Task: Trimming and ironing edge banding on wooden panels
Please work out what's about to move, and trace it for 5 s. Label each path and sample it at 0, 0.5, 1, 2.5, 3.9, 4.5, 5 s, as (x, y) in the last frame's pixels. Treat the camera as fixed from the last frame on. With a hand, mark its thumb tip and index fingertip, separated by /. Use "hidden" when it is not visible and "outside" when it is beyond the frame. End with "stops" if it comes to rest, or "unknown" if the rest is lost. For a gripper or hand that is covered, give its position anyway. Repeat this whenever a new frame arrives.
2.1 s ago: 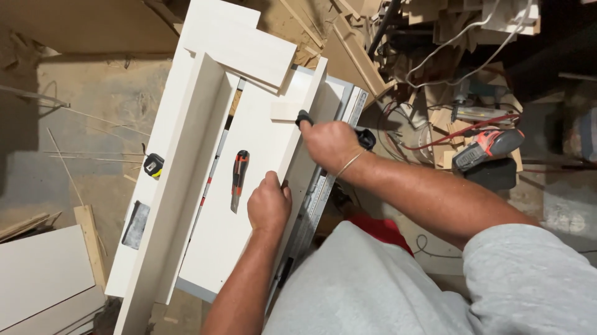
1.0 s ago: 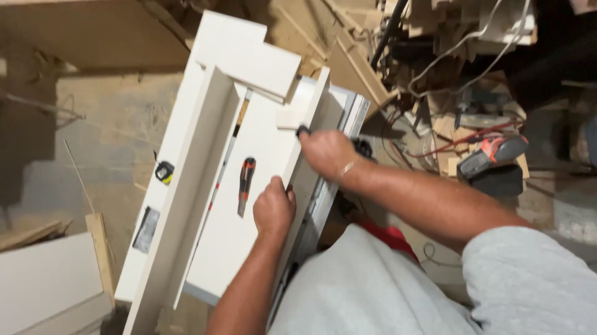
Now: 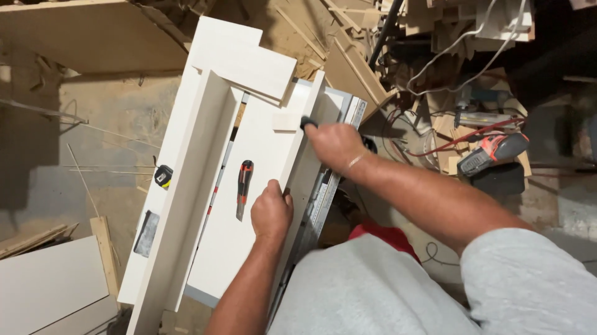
black cloth rag: (364, 144) (362, 147) (312, 112) (340, 128) (206, 250) stops
long white wooden panel: (290, 203) (288, 203) (290, 204) (262, 269) (271, 253) (263, 239) outside
left hand: (286, 195)/(279, 197) (287, 195)/(278, 197) (287, 197)/(278, 199) (267, 275)/(253, 278) (271, 229)/(271, 227) (253, 276)/(247, 268) outside
right hand: (313, 137)/(315, 137) (308, 146)/(312, 147) (318, 125)/(320, 126) (353, 122)/(345, 123) (296, 275)/(305, 281) (297, 303)/(281, 289) (216, 316)/(225, 288)

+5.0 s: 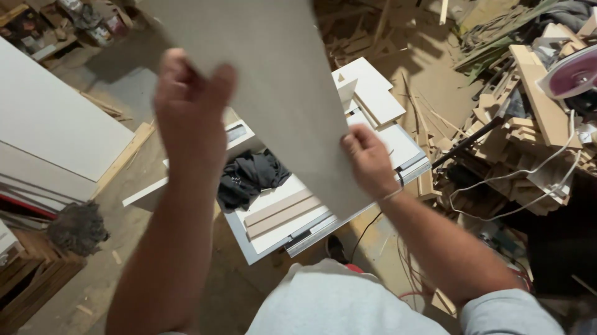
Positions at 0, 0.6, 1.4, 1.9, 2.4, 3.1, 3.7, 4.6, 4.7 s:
long white wooden panel: (266, 70) (316, 207) (316, 200) (319, 211) (306, 207) (340, 175) (352, 171) stops
orange and black utility knife: (317, 154) (317, 154) (317, 154) (313, 159) (343, 153) (437, 182) (450, 151) stops
left hand: (232, 69)/(203, 91) (183, 256)/(190, 249) (207, 268)/(210, 274) (197, 278)/(207, 280) (191, 254)/(184, 258) (370, 166)/(367, 153) (398, 156)/(390, 136) stops
right hand: (344, 139)/(342, 142) (346, 173)/(360, 176) (332, 160)/(342, 162) (314, 161)/(311, 159) (343, 162)/(343, 153) (439, 177)/(436, 174) (446, 153)/(439, 148) (445, 149)/(437, 146) (444, 149)/(436, 145)

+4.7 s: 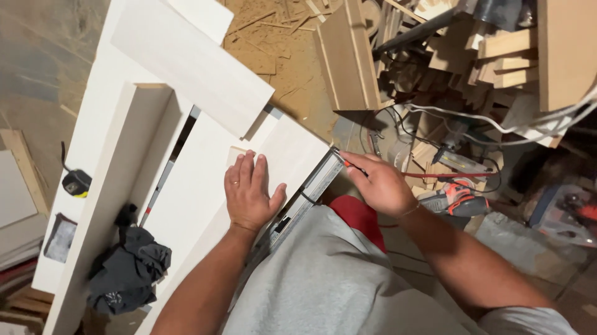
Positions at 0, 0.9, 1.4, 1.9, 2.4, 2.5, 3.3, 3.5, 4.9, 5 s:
orange and black utility knife: (355, 167) (351, 165) (351, 153) (349, 139) (339, 140) (334, 138) (354, 156) (349, 156) (355, 153) (354, 152)
left hand: (285, 183)/(263, 156) (285, 185)/(261, 158) (285, 185)/(262, 158) (286, 186)/(263, 158) (285, 184)/(263, 157) (286, 182)/(264, 155) (292, 176)/(270, 146) stops
right hand: (349, 168)/(338, 153) (351, 169)/(341, 154) (345, 151)/(339, 143) (338, 142)/(342, 144) (319, 148)/(323, 140) (317, 147)/(323, 143) (343, 136)/(336, 144) (338, 140)/(331, 147) (348, 143)/(340, 149) (347, 142)/(338, 147)

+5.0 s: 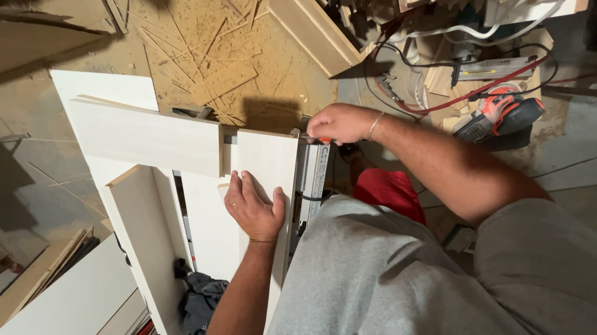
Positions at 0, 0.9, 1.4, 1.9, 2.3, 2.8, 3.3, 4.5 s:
orange and black utility knife: (326, 140) (315, 135) (320, 119) (365, 127) (346, 135) (322, 125) (319, 124) (330, 121)
right hand: (313, 133)/(311, 141) (295, 147)/(295, 134) (305, 127)/(311, 130) (342, 101)/(350, 106) (330, 123)/(323, 125) (307, 129)/(305, 129) (307, 128)/(306, 126) (320, 133)/(311, 127)

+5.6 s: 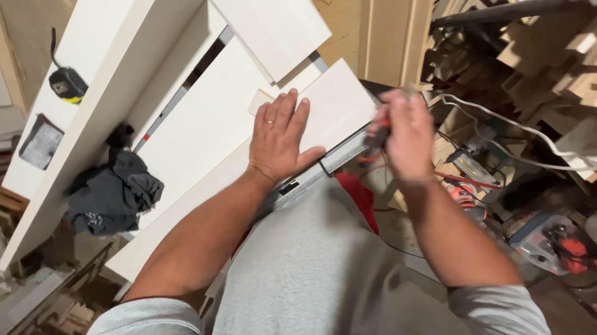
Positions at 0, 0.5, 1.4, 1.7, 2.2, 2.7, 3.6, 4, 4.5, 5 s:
orange and black utility knife: (384, 128) (326, 114) stops
pink and white clothes iron: hidden outside outside outside (444, 131) (403, 121) stops
left hand: (327, 148)/(306, 100) (317, 140)/(318, 108) (315, 139)/(309, 110) (315, 139)/(310, 109) stops
right hand: (398, 97)/(384, 98) (423, 83)/(465, 60) outside outside (424, 159)/(434, 151) (409, 150)/(415, 144) stops

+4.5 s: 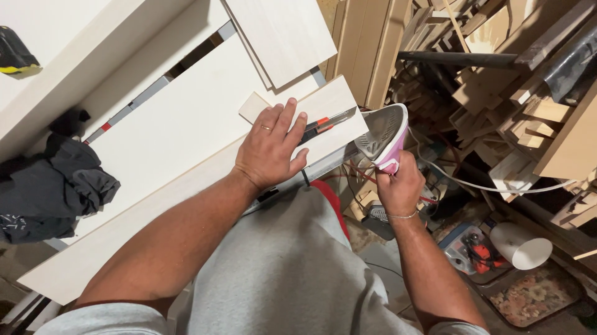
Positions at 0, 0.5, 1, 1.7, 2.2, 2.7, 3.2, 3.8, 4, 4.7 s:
pink and white clothes iron: (384, 136) (384, 136) (384, 137) (385, 138) (590, 207) outside outside outside outside outside
right hand: (386, 163)/(394, 159) (385, 162)/(393, 158) (386, 164)/(393, 159) (386, 162)/(394, 158) (546, 215)/(542, 224) outside outside outside outside (513, 141)/(532, 137)

